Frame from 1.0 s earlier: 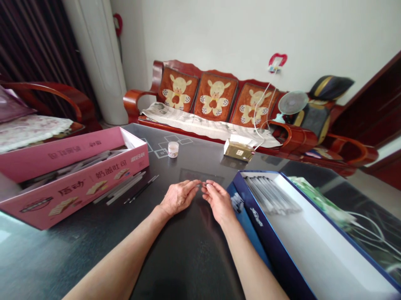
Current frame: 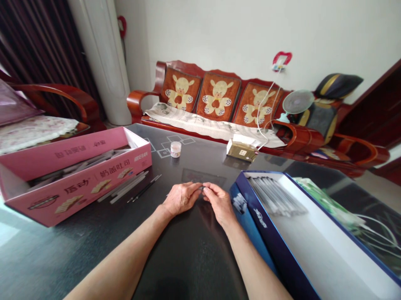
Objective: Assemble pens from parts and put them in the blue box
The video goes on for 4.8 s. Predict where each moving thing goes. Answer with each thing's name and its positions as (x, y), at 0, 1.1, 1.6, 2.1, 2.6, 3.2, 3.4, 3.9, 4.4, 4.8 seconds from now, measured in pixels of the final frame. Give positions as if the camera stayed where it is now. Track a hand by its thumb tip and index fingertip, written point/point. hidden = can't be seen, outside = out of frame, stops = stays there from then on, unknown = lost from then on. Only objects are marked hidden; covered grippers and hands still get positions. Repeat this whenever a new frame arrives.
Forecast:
translucent gray pen barrel: (191, 187) (187, 190) (192, 180) (186, 176) (190, 178) (191, 181) (195, 184) (206, 202) (206, 204) (205, 205)
small clear pen cap: hidden hidden hidden hidden hidden (238, 206) (234, 202) (227, 198) (220, 202) (218, 204)
left hand: (199, 191)/(203, 186) (201, 194)/(202, 192) (194, 178)/(190, 192) (189, 173)/(191, 175) (190, 180)/(196, 177) (191, 184)/(198, 181) (197, 185)/(203, 185) (213, 204)/(219, 202) (212, 205)/(215, 209) (212, 206)/(208, 210)
right hand: (205, 189)/(204, 184) (206, 188)/(204, 198) (209, 184)/(203, 192) (207, 183)/(198, 199) (241, 204)/(238, 205) (235, 204)/(234, 201) (236, 204)/(233, 196) (231, 200)/(231, 195) (224, 202)/(223, 199) (223, 203)/(223, 204)

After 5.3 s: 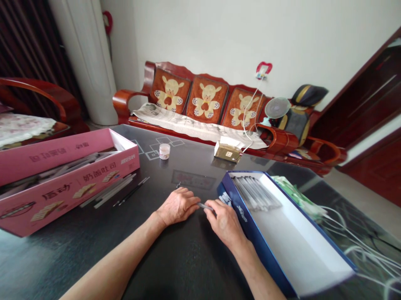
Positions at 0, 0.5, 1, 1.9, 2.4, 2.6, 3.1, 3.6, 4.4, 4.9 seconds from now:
translucent gray pen barrel: (194, 203) (253, 203) hidden hidden hidden hidden hidden hidden hidden hidden
translucent gray pen barrel: (114, 193) (114, 193) (114, 193) (116, 191) (117, 190) (117, 190) (188, 200) (200, 199) (153, 186) (156, 185)
thin black ink refill: (172, 199) (172, 199) (172, 199) (172, 199) (172, 199) (172, 199) (172, 199) (172, 199) (172, 199) (188, 195)
left hand: (199, 207)/(200, 201) (162, 174)/(163, 170) (168, 180)/(172, 176) (128, 195)/(132, 189) (120, 191)/(119, 194) (118, 191)/(118, 193) (190, 192)/(187, 178) (190, 195)/(192, 189) (167, 180)/(165, 177) (169, 179)/(167, 176)
right hand: (209, 208)/(204, 208) (254, 200)/(254, 203) (216, 206)/(212, 201) (206, 211)/(201, 208) (206, 212)/(201, 209) (206, 212)/(200, 209) (205, 215)/(200, 208) (212, 208)/(210, 203) (200, 214)/(194, 207) (171, 203)/(169, 206)

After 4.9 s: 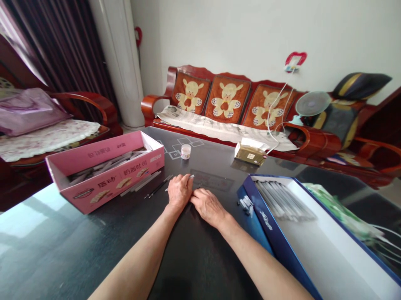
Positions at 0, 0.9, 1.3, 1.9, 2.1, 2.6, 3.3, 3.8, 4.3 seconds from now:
translucent gray pen barrel: (180, 183) (198, 193) stops
thin black ink refill: (208, 196) (236, 191) (233, 191) hidden hidden hidden hidden hidden hidden
left hand: (191, 178)/(189, 176) (213, 195)/(214, 191) (214, 197)/(216, 192) (212, 195)/(219, 189) (211, 194)/(217, 188) (210, 194)/(216, 189) (214, 196)/(215, 191) (213, 198)/(216, 192) (212, 198)/(214, 196)
right hand: (193, 201)/(191, 204) (241, 190)/(254, 184) (237, 190)/(247, 184) (219, 194)/(214, 192) (223, 196)/(218, 190) (238, 203)/(236, 203) (222, 195)/(221, 192) (219, 195)/(217, 192) (219, 194)/(216, 196)

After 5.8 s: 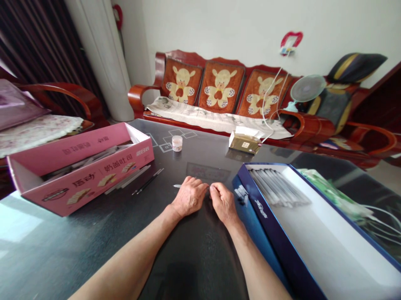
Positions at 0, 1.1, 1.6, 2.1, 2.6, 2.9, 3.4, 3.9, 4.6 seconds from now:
translucent gray pen barrel: (192, 188) (199, 175) (195, 178) (190, 173) (192, 176) (197, 181) (203, 191) stops
small clear pen cap: hidden hidden hidden hidden (231, 189) (229, 184) (221, 182) (218, 182) (213, 185)
left hand: (206, 190)/(207, 190) (193, 173)/(195, 179) (198, 173)/(197, 173) (192, 174)/(195, 169) (198, 174)/(200, 172) (203, 182)/(205, 171) (209, 192)/(215, 182) (207, 191)/(213, 183) (208, 190)/(205, 194)
right hand: (212, 187)/(210, 190) (220, 180)/(213, 190) (201, 192)/(200, 202) (234, 188)/(230, 183) (233, 192)/(229, 186) (230, 186)/(225, 180) (225, 180)/(228, 177) (223, 181)/(225, 178) (219, 183)/(219, 179)

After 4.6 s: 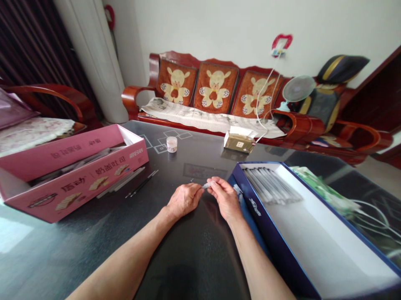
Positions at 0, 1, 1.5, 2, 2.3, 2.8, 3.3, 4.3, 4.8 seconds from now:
translucent gray pen barrel: (197, 191) (220, 175) (262, 190) hidden hidden hidden hidden hidden hidden
translucent gray pen barrel: hidden hidden hidden hidden hidden (129, 177) (133, 178) (175, 175) (188, 177)
thin black ink refill: hidden hidden hidden hidden hidden (184, 193) (184, 193) (202, 189) (212, 187)
small clear pen cap: (207, 185) (239, 181) hidden hidden hidden hidden hidden hidden hidden
left hand: (202, 190)/(200, 195) (198, 185)/(200, 169) (191, 182)/(198, 173) (194, 185)/(200, 178) (187, 178)/(191, 173) (131, 177)/(132, 180) (135, 178)/(133, 178) (179, 176)/(180, 169) (188, 180)/(194, 172)
right hand: (213, 183)/(213, 179) (240, 182)/(236, 179) (259, 186)/(259, 190) (212, 203)/(209, 201) (214, 201)/(210, 201) (215, 202)/(210, 201) (214, 202)/(210, 202) (184, 191)/(182, 195) (215, 192)/(212, 187)

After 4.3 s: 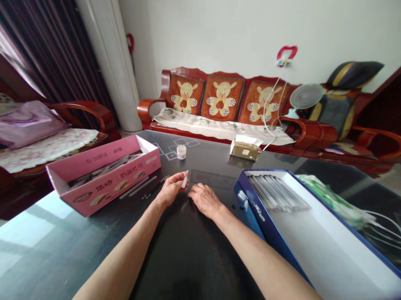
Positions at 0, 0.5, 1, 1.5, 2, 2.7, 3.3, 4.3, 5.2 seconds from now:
translucent gray pen barrel: (185, 180) (196, 182) (201, 194) (199, 197) (193, 196) (194, 194) (195, 197) (197, 199) (199, 197)
thin black ink refill: (209, 193) (218, 191) (230, 194) (232, 192) hidden hidden hidden hidden hidden
left hand: (188, 181)/(189, 175) (196, 185)/(202, 178) (208, 197)/(214, 189) (209, 200)/(216, 194) (208, 197)/(213, 192) (207, 196)/(210, 192) (209, 197)/(211, 192) (211, 200)/(215, 198) (212, 200)/(215, 200)
right hand: (192, 195)/(190, 199) (220, 197)/(218, 192) (233, 193)/(248, 184) (236, 191)/(250, 185) (236, 191)/(236, 189) (227, 200)/(224, 194) (221, 196)/(220, 193) (216, 197)/(216, 195) (218, 194)/(215, 203)

